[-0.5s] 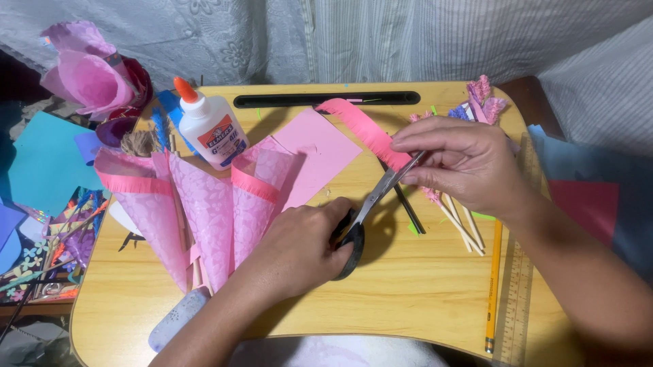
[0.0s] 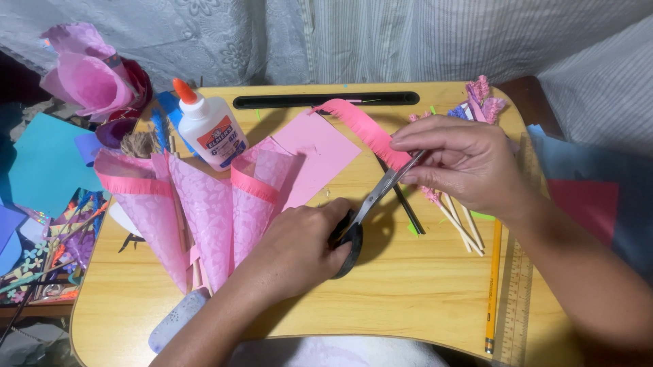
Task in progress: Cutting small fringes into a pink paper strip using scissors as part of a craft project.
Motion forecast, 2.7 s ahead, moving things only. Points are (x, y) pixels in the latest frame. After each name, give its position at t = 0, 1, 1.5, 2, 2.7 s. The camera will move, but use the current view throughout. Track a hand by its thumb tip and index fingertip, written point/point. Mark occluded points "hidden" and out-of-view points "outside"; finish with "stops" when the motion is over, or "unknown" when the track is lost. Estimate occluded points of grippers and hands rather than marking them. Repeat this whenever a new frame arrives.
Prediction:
left hand: (343, 243)/(346, 225) (343, 242)/(350, 221) (344, 245)/(349, 222) (343, 246)/(341, 232) (340, 243)/(353, 211)

